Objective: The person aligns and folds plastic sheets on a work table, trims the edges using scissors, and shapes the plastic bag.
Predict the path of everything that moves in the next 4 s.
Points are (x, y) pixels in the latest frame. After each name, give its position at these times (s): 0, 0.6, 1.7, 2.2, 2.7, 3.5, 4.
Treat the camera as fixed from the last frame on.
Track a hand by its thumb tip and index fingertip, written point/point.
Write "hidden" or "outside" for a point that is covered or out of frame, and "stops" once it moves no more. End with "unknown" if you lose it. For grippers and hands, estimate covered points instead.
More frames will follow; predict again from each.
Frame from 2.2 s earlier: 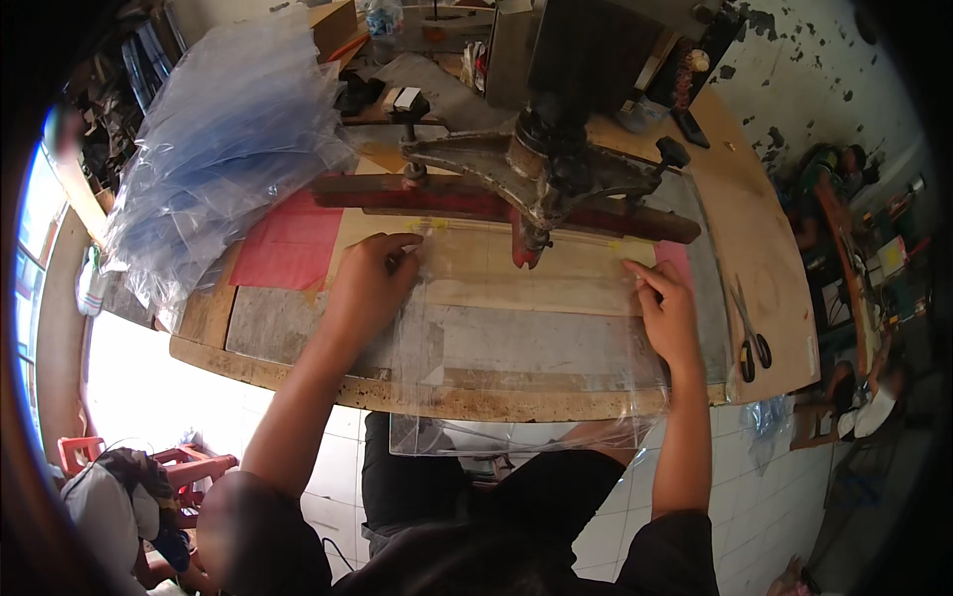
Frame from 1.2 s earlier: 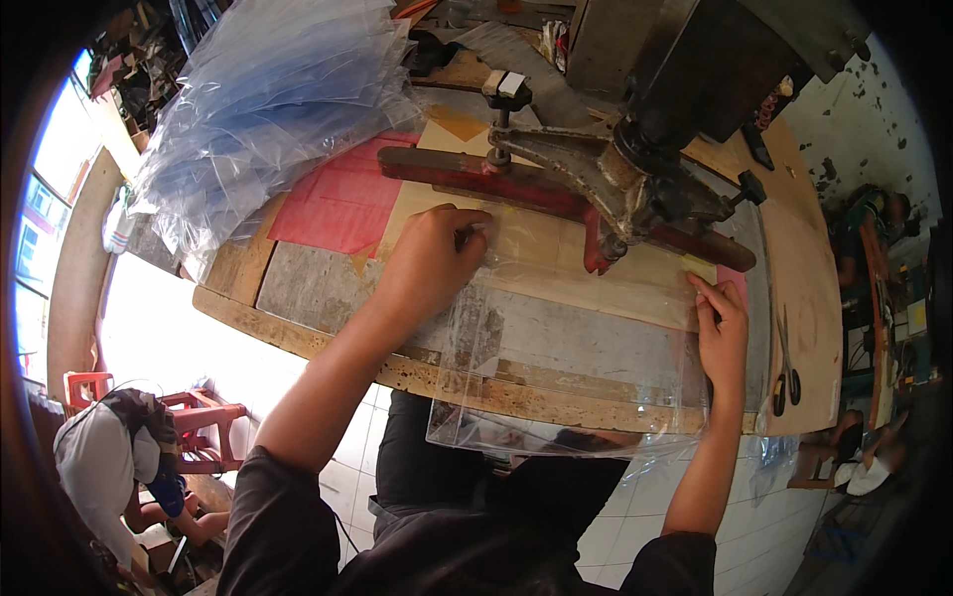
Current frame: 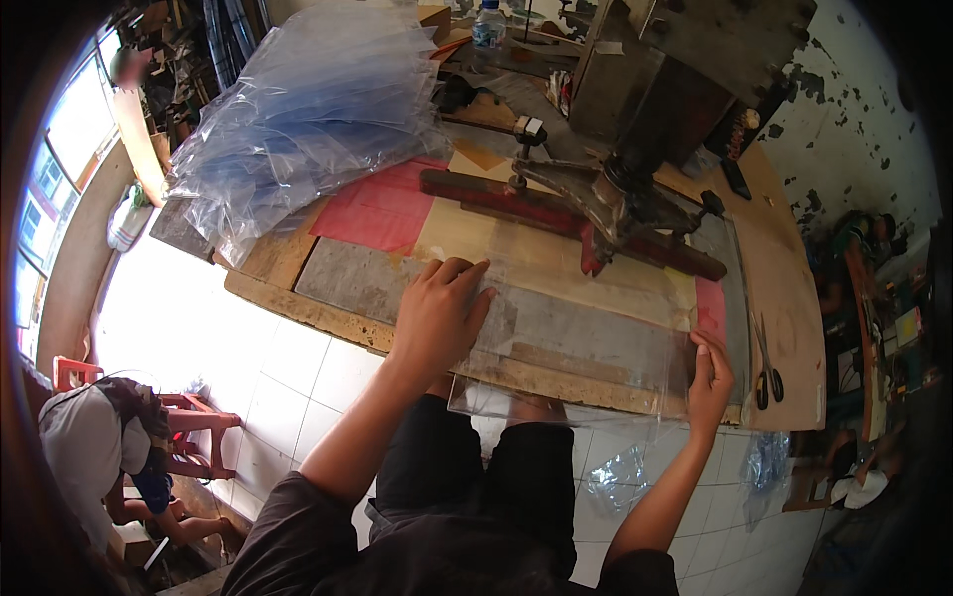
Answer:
clear plastic bag: (578, 328) (581, 333) (579, 331) (581, 329) (583, 329) (611, 426) (611, 505)
left hand: (488, 293)/(485, 268) (480, 300)/(475, 288) (479, 300)/(475, 290) (479, 300)/(475, 289) (484, 298)/(479, 279) (492, 381)/(503, 344) (433, 526)/(440, 494)
right hand: (702, 344)/(694, 335) (715, 347)/(705, 336) (712, 345)/(703, 338) (711, 345)/(703, 338) (701, 329)/(699, 314) (744, 457)/(759, 440) (765, 499)/(788, 470)

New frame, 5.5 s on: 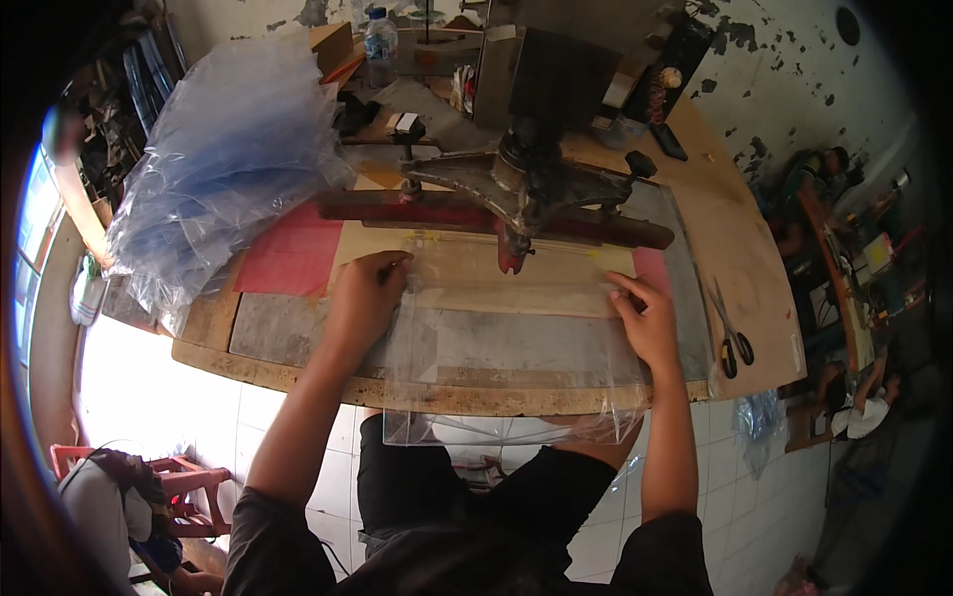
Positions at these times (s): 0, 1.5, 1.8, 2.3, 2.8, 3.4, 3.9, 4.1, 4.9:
clear plastic bag: (514, 343) (511, 344) (510, 333) (508, 332) (509, 334) (509, 332) (517, 333) (511, 342) (564, 428)
left hand: (402, 265)/(402, 258) (406, 271)/(406, 262) (402, 286)/(404, 274) (402, 285)/(402, 273) (402, 285)/(402, 273) (404, 283)/(402, 270) (408, 282)/(404, 268) (407, 281)/(403, 267) (435, 385)/(450, 374)
right hand: (615, 295)/(612, 274) (625, 296)/(621, 278) (640, 323)/(633, 308) (636, 324)/(632, 310) (635, 324)/(631, 311) (636, 323)/(632, 310) (632, 305)/(630, 288) (631, 305)/(631, 287) (727, 433)/(745, 401)

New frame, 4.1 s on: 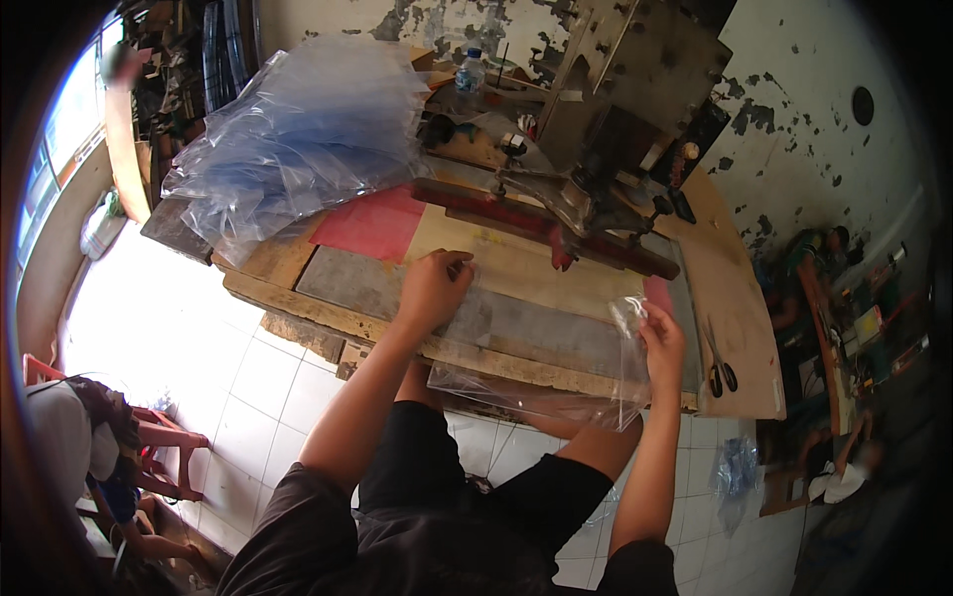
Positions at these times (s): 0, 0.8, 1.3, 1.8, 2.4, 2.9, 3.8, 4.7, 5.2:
clear plastic bag: (543, 335) (594, 384) (592, 391) (585, 388) (496, 409) (559, 391) (653, 368) (597, 374) (600, 395)
left hand: (472, 268)/(468, 258) (530, 305)/(531, 310) (527, 307)/(527, 308) (499, 291)/(508, 299) (354, 372)/(378, 369) (379, 318)/(404, 291) (587, 345)/(620, 283) (557, 319)/(558, 316) (560, 342)/(554, 330)
right hand: (641, 321)/(642, 308) (716, 422)/(731, 397) (708, 423)/(720, 401) (691, 440)/(709, 400) (562, 463)/(596, 414) (674, 459)/(654, 423) (723, 370)/(710, 345) (688, 399)/(675, 365) (696, 402)/(679, 372)

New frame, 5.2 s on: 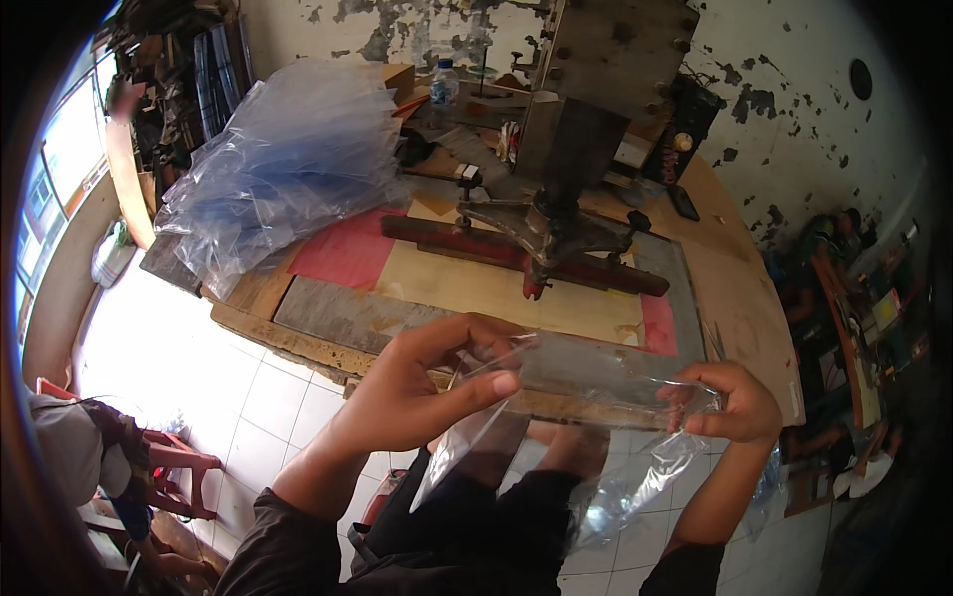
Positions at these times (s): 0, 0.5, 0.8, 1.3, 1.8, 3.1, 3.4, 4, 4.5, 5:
clear plastic bag: (566, 432) (566, 440) (528, 426) (476, 435) (497, 435) (501, 412) (499, 418) (514, 469) (504, 499) (501, 518)
left hand: (506, 379)/(504, 364) (493, 353)/(494, 329) (428, 334)/(430, 321) (392, 339)/(392, 328) (402, 349)/(410, 330) (396, 310)/(410, 323) (401, 314)/(412, 326) (530, 425)/(533, 393) (540, 442)/(542, 433) (553, 468)/(560, 459)
right hand: (687, 432)/(668, 398) (719, 444)/(696, 370) (614, 435)/(655, 333) (611, 429)/(625, 346) (604, 386)/(605, 363) (604, 375)/(604, 348) (610, 374)/(602, 350) (570, 425)/(585, 389) (573, 444)/(579, 426) (568, 464)/(577, 448)

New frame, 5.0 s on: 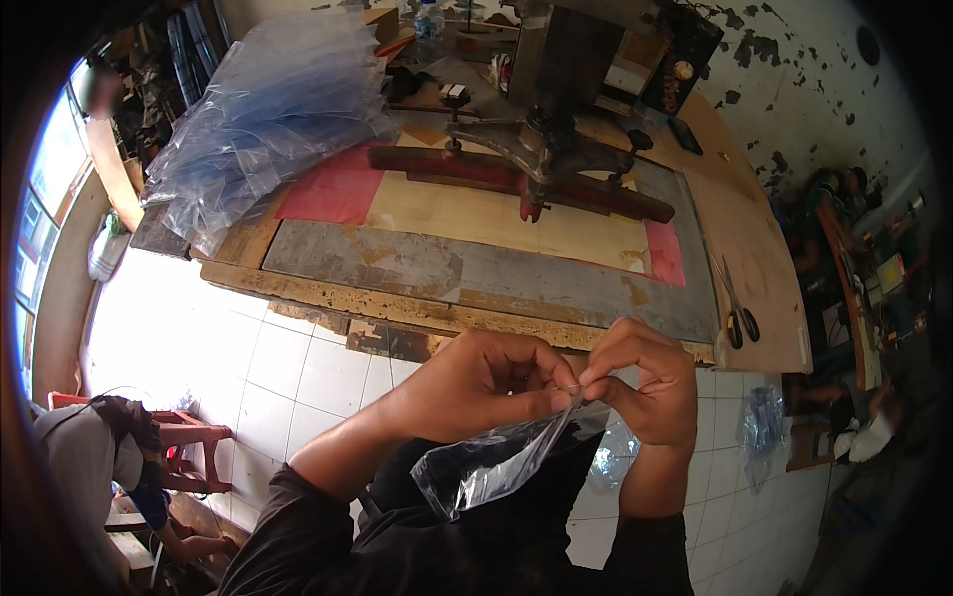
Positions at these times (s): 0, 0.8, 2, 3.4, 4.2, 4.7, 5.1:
clear plastic bag: (506, 459) (531, 431) (622, 340) (508, 337) (498, 338) (506, 338) (523, 312)
left hand: (561, 400)/(569, 390) (553, 413)/(525, 346) (494, 284)/(489, 238) (408, 256)/(409, 236) (414, 254)/(416, 234) (418, 263)/(411, 218) (413, 382)/(403, 280)
right hand: (577, 394)/(587, 376) (592, 383)/(596, 366) (794, 297)/(789, 283) (632, 275)/(623, 289) (630, 271)/(622, 287) (635, 270)/(625, 284) (669, 270)/(661, 267)

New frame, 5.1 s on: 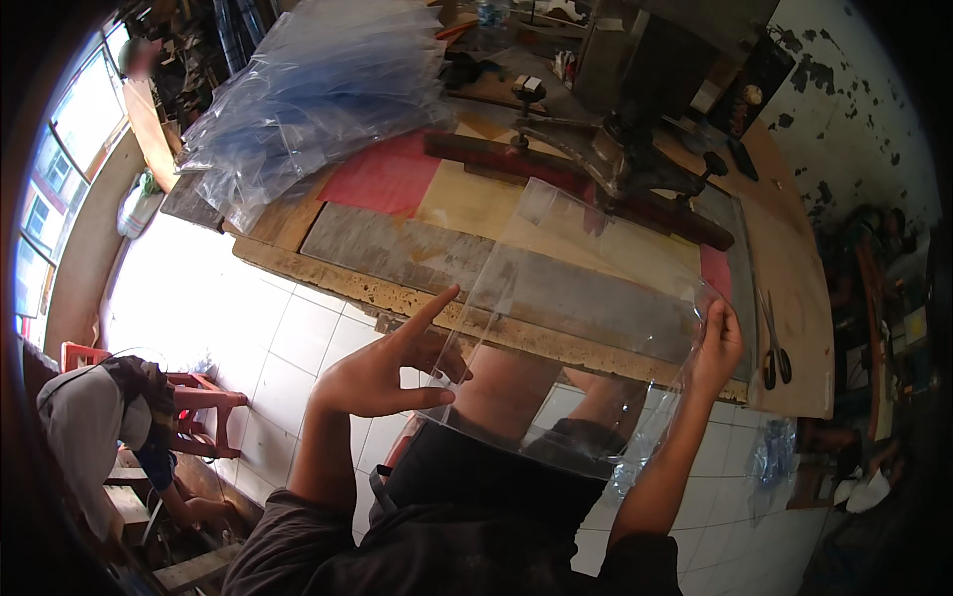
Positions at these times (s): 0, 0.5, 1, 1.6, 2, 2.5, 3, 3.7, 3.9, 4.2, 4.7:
clear plastic bag: (573, 331) (562, 353) (527, 389) (498, 485) (498, 400) (492, 383) (485, 375) (500, 376) (494, 375) (465, 357) (459, 345)
black-handled scissors: (774, 350) (774, 350) (774, 350) (774, 350) (774, 350) (774, 350) (774, 350) (772, 348) (775, 349) (774, 366) (680, 442)
left hand: (453, 392)/(454, 285) (453, 402)/(468, 337) (431, 335)/(435, 310) (371, 452)/(375, 276) (467, 298)/(462, 251) (485, 256)/(478, 247) (530, 350)/(508, 286) (539, 350)/(511, 275) (537, 345)/(512, 269) (524, 343)/(513, 281) (531, 338)/(541, 308)
right hand: (719, 303)/(710, 298) (693, 296)/(696, 290) (596, 463)/(680, 430) (725, 536)/(720, 504) (621, 405)/(620, 393) (613, 403)/(623, 390) (614, 415)/(618, 407) (767, 365)/(782, 355) (775, 365)/(787, 360) (777, 391)/(786, 384) (673, 454)/(690, 428)

